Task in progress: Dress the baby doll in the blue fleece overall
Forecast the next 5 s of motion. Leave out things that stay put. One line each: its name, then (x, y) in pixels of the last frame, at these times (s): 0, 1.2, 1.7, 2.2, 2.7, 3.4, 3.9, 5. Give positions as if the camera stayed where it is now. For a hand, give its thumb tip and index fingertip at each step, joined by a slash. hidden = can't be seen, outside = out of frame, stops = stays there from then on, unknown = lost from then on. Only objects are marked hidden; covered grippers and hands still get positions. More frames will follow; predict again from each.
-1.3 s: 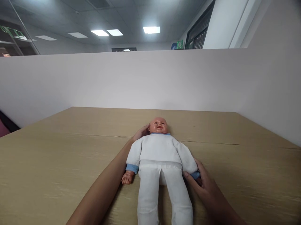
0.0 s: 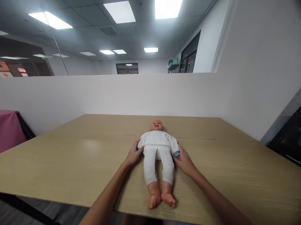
blue fleece overall: hidden hidden hidden (181, 200) (164, 153) (163, 145) (165, 139) (171, 139)

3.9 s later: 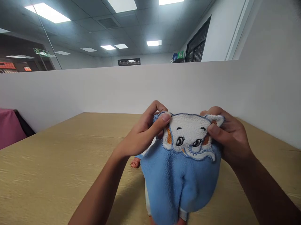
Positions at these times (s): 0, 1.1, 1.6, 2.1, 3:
blue fleece overall: (181, 166) (193, 167) (193, 157) (191, 157) (168, 158)
left hand: (172, 116)/(166, 120) (167, 110)/(166, 120) (167, 132)/(169, 123) (157, 109)/(152, 111) (152, 103)/(153, 106)
right hand: (205, 125)/(207, 130) (208, 143)/(195, 130) (204, 126)/(192, 119) (245, 134)/(222, 131) (210, 192)/(187, 170)

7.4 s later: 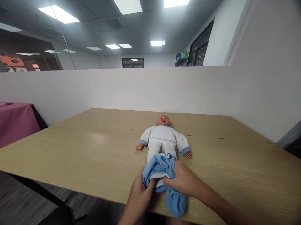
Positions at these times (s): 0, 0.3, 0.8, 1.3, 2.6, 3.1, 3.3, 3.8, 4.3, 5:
blue fleece overall: (164, 173) (163, 169) (159, 177) (162, 175) (168, 165) (173, 164) stops
left hand: (156, 174)/(157, 169) (153, 172)/(155, 170) (150, 187)/(151, 184) (152, 180)/(151, 172) (169, 155)/(168, 151) (172, 159)/(178, 156) (164, 165)/(175, 161) (170, 152)/(175, 152) (168, 159)/(174, 152) (169, 158)/(173, 160)
right hand: (166, 178)/(163, 176) (163, 171)/(164, 173) (161, 184)/(165, 185) (165, 181)/(160, 178) (176, 161)/(169, 152) (182, 152)/(180, 149) (180, 156)/(179, 156) (183, 155)/(177, 148) (182, 160)/(171, 149) (186, 169)/(175, 167)

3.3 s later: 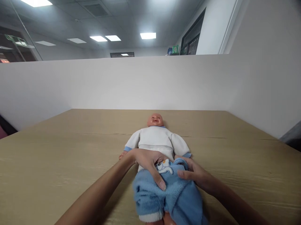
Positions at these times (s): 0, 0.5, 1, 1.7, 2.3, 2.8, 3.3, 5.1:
blue fleece overall: (169, 191) (167, 187) (167, 190) (167, 189) (168, 189) (170, 191) (168, 190) (176, 219)
left hand: (155, 194)/(172, 180) (165, 169)/(171, 165) (162, 182)/(170, 167) (163, 183)/(168, 181) (160, 192)/(175, 180) (162, 185)/(168, 181) (152, 205)/(174, 185) (177, 222)/(175, 184)
right hand: (178, 174)/(177, 170) (182, 172)/(173, 159) (182, 182)/(165, 161) (188, 199)/(172, 188) (181, 174)/(172, 176) (201, 210)/(175, 184) (187, 194)/(169, 184) unknown

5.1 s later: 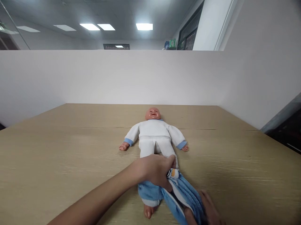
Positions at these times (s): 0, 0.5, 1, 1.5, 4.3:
blue fleece overall: (173, 194) (172, 193) (169, 186) (164, 173) (155, 156)
left hand: (174, 195)/(172, 168) (170, 198)/(171, 170) (166, 193)/(167, 165) (158, 181)/(157, 169) (137, 139)/(142, 133)

